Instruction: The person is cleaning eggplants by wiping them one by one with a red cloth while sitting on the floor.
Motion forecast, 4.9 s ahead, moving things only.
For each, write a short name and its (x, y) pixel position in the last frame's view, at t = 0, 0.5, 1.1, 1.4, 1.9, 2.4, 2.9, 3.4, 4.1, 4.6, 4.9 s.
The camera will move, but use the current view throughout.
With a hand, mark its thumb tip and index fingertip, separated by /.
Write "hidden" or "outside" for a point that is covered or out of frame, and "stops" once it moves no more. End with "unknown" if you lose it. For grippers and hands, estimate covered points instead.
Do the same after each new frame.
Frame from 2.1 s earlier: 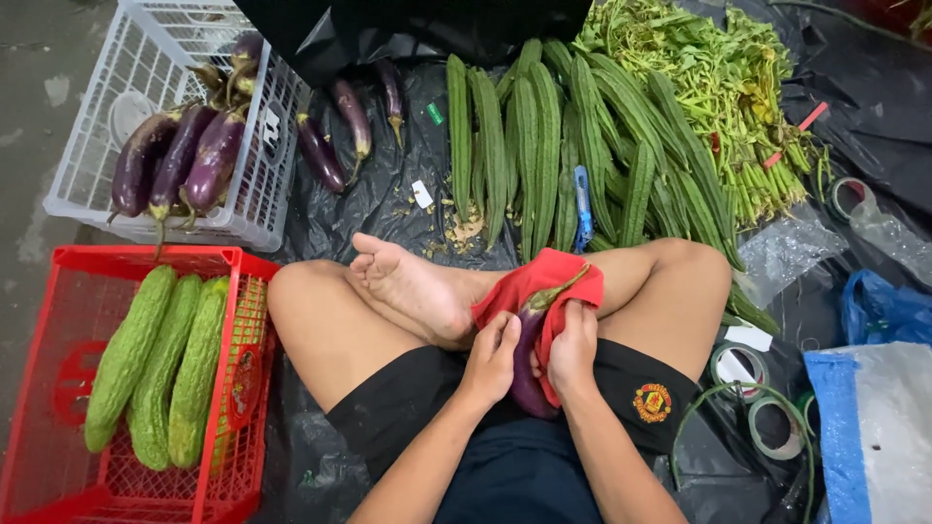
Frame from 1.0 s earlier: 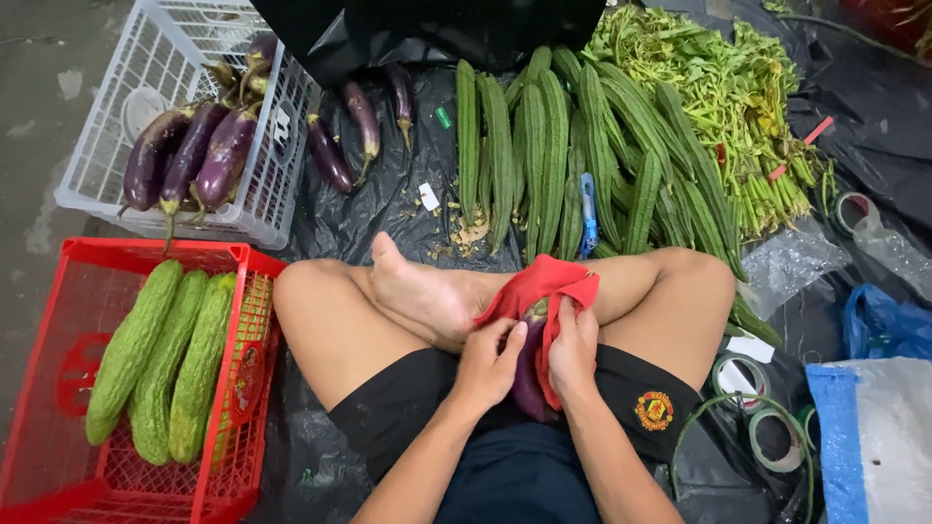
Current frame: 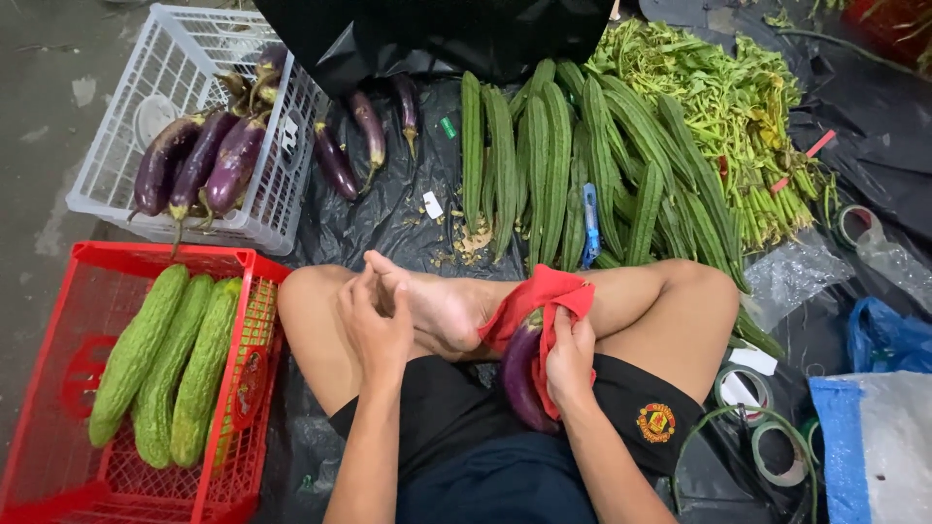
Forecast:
red cloth: (545, 303) (543, 302) (544, 304) (544, 304) (546, 305) (528, 307) (505, 377) (541, 397) (525, 380) (553, 333) (523, 363)
long curved purple eggplant: (520, 370) (519, 369) (518, 371) (518, 372) (521, 367) (508, 365) (466, 342) (505, 380) (495, 354) (503, 365) (491, 326)
left hand: (405, 290)/(373, 264) (397, 289)/(370, 268) (396, 293)/(374, 277) (406, 298)/(383, 280) (533, 351)/(513, 319) (510, 329)/(502, 304) (465, 324)/(456, 306) (525, 390)/(519, 356) (521, 334)/(521, 319) (497, 304)/(495, 307) (463, 299)/(456, 285)
right hand: (562, 314)/(572, 290) (561, 313)/(572, 291) (560, 315)/(569, 291) (559, 314)/(567, 291) (562, 314)/(565, 292) (526, 320)/(522, 312) (472, 401)/(478, 383) (502, 441)/(499, 403) (485, 388)/(486, 371) (523, 359)/(546, 317) (486, 401)/(509, 343)

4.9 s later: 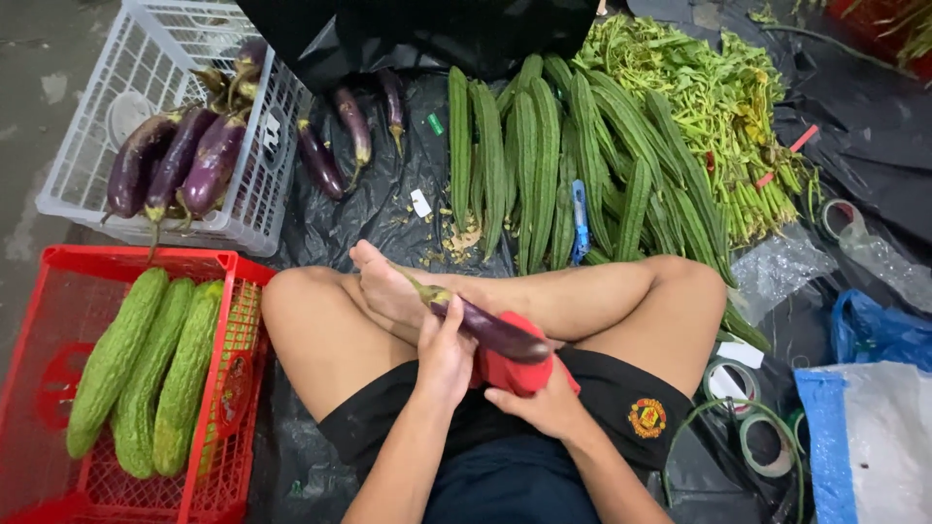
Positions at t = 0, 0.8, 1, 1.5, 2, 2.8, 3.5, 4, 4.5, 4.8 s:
red cloth: (520, 364) (541, 334) (517, 324) (502, 372) (504, 389) (510, 385) (523, 336) (533, 321) (532, 312) (530, 324)
long curved purple eggplant: (488, 327) (514, 348) (498, 348) (473, 325) (497, 341) (499, 342) (513, 374) (519, 357) (517, 353) (524, 368)
left hand: (459, 300)/(452, 286) (513, 374)/(511, 336) (500, 364)/(489, 310) (472, 334)/(456, 306) (481, 338)/(482, 312) (520, 315)/(509, 307) (534, 364)/(519, 319) (534, 381)/(535, 378) (530, 377)/(532, 384) (526, 388)/(531, 393)
right hand: (483, 403)/(506, 344) (521, 319)/(517, 292) (485, 326)/(482, 304) (479, 374)/(478, 359) (501, 392)/(497, 385) (503, 389)/(500, 386) (507, 322)/(509, 302) (516, 302)/(524, 286) (513, 306)/(522, 282) (508, 318)/(510, 291)

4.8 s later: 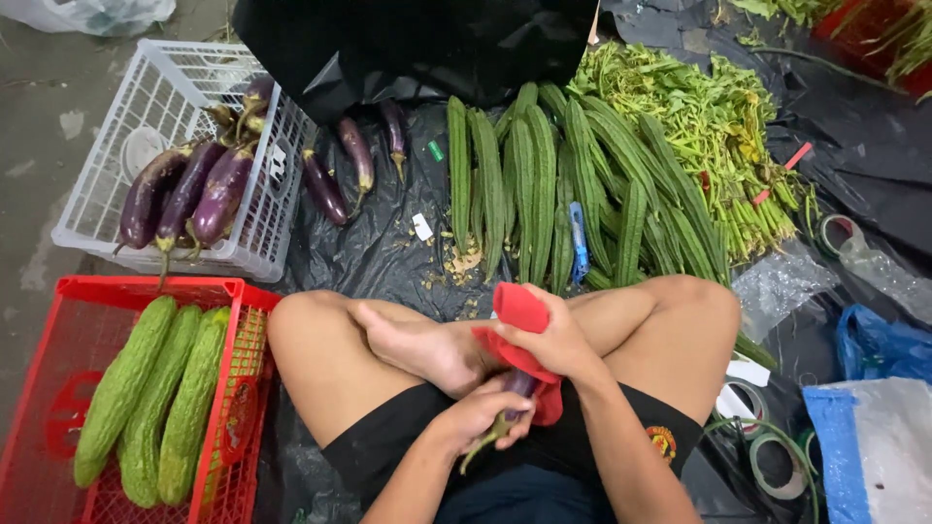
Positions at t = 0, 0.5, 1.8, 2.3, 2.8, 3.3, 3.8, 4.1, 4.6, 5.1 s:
red cloth: (524, 335) (513, 270) (489, 296) (477, 272) (499, 274) (512, 275) (506, 261) (474, 221) stops
long curved purple eggplant: (520, 378) (502, 290) (477, 233) (439, 231) (449, 236) (434, 218) (442, 207) (364, 160) (227, 66) (233, 85)
left hand: (523, 399)/(528, 404) (523, 323)/(514, 300) (456, 229)/(464, 222) (435, 228)/(438, 223) (451, 230)/(455, 232) (411, 224)/(431, 214) (471, 235)/(462, 208) (410, 207)/(412, 189) (339, 212)/(335, 212) (408, 258)/(396, 250)
right hand: (502, 329)/(503, 303) (512, 246)/(514, 208) (510, 264)/(486, 279) (473, 270)/(465, 268) (510, 247)/(510, 278) (515, 257)/(553, 240) (494, 286)/(493, 271) (420, 250)/(417, 223) (273, 113)/(279, 106) (366, 174)/(377, 146)

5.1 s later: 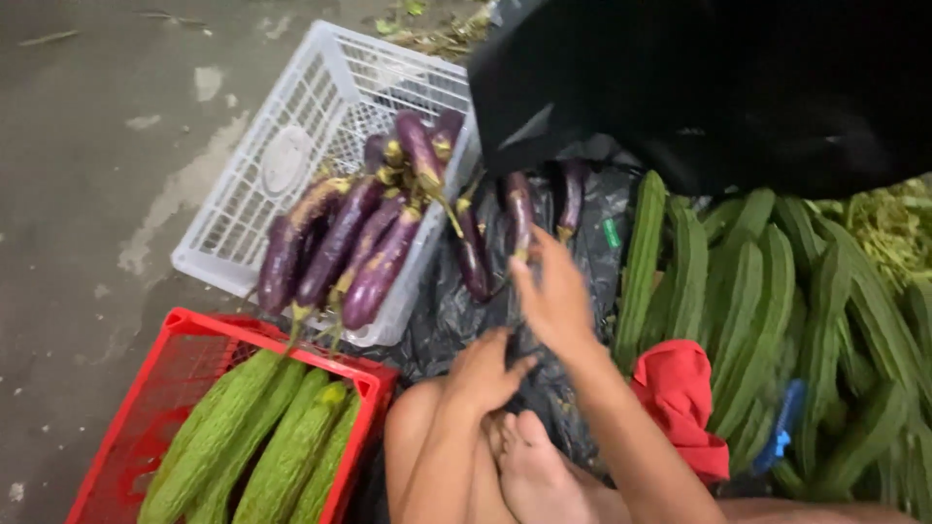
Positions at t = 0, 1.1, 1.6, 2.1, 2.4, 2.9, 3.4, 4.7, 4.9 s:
red cloth: (679, 405) (671, 454) (707, 483) (693, 470) (666, 450) (667, 456) (638, 461) (676, 499) (672, 497)
small dark purple eggplant: (472, 253) (498, 264) (653, 394) (667, 428) (662, 428) (678, 410) (646, 444) (655, 423) (651, 421)
left hand: (531, 364)/(511, 338) (497, 283)/(476, 283) (631, 439)/(619, 370) (634, 444)/(611, 365) (645, 455)/(600, 375) (616, 399)/(625, 371) (605, 374)/(599, 355) (595, 369)/(588, 347) (598, 369)/(590, 345)
right hand: (514, 265)/(532, 230) (637, 372)/(639, 376) (689, 408)/(672, 401) (635, 395)/(647, 363) (633, 379)/(632, 353) (658, 375)/(634, 362) (601, 400)/(589, 396) (598, 427)/(616, 380) (595, 422)/(617, 379)

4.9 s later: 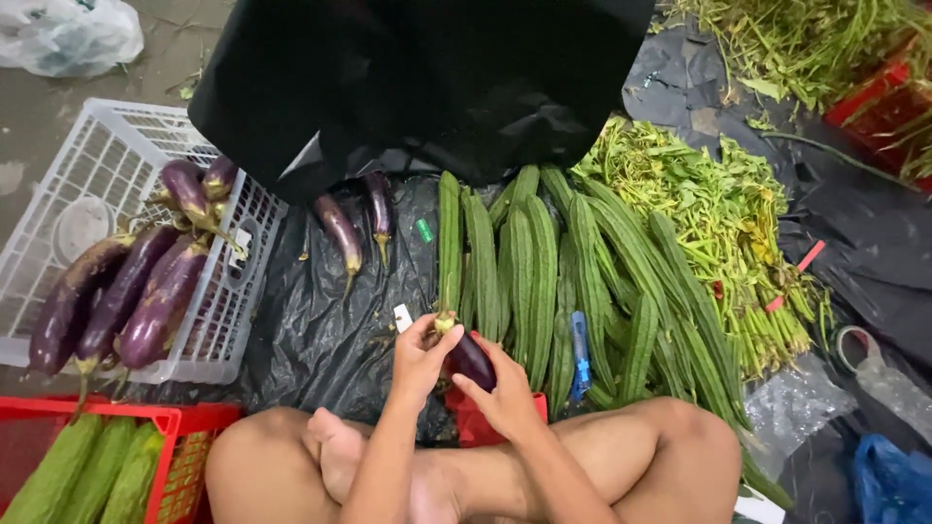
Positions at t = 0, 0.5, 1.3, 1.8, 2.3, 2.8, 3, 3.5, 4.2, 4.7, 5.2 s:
red cloth: (484, 412) (480, 403) (483, 388) (473, 400) (474, 405) (467, 399) (468, 400) (462, 393) (469, 376) (463, 403) (456, 388)
small dark purple eggplant: (467, 357) (474, 366) (463, 354) (454, 375) (470, 386) (480, 378) (472, 371) (437, 345) (455, 342) (454, 363) (439, 358)
left hand: (457, 335)/(451, 317) (461, 336)/(453, 322) (459, 340)/(450, 319) (452, 343)/(466, 320) (472, 354)/(469, 330) (467, 348)/(476, 335) (469, 353)/(467, 335) (428, 330)/(422, 327) (469, 336)/(451, 328) (459, 331)/(475, 328) (424, 315)/(434, 333)
right hand: (459, 382)/(473, 340) (497, 353)/(495, 341) (480, 372)/(499, 339) (470, 392)/(461, 359) (464, 407)/(453, 370) (483, 393)/(472, 369) (468, 393)/(461, 361) (458, 374)/(462, 352) (462, 378)/(475, 338) (450, 402)/(456, 366) (444, 400)/(464, 372)

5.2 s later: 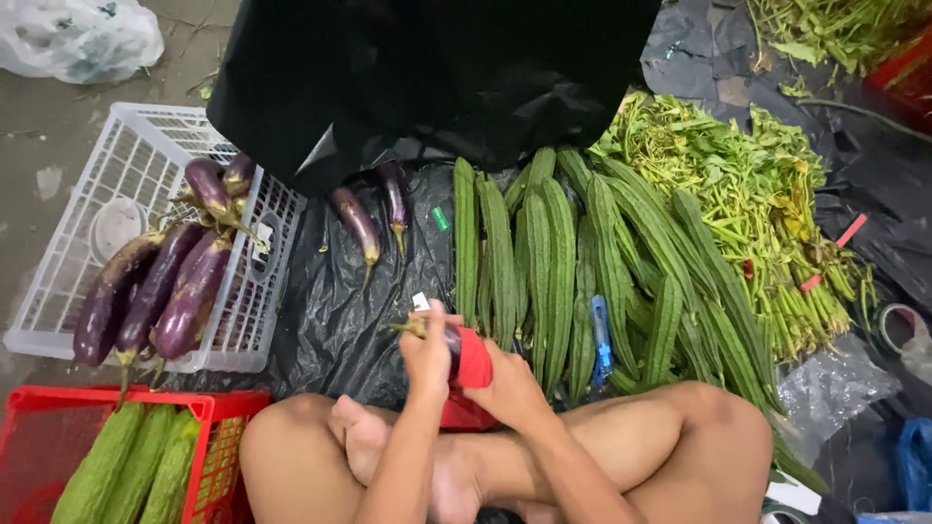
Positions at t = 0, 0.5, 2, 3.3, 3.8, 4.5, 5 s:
red cloth: (469, 376) (475, 381) (482, 376) (484, 326) (520, 332) (521, 327) (509, 338)
small dark purple eggplant: (451, 346) (458, 327) (435, 306) (462, 318) (498, 355) (506, 327) (499, 310)
left hand: (435, 304)/(446, 323) (438, 299)/(451, 302) (431, 306)/(443, 309) (454, 308)/(459, 326) (506, 362)/(496, 351) (503, 338)/(499, 334) (494, 334)/(492, 338)
right hand: (457, 388)/(477, 360) (489, 347)/(488, 375) (471, 361)/(483, 342) (515, 333)/(504, 342) (530, 322)/(532, 309) (538, 320)/(532, 307) (518, 322)/(510, 317)

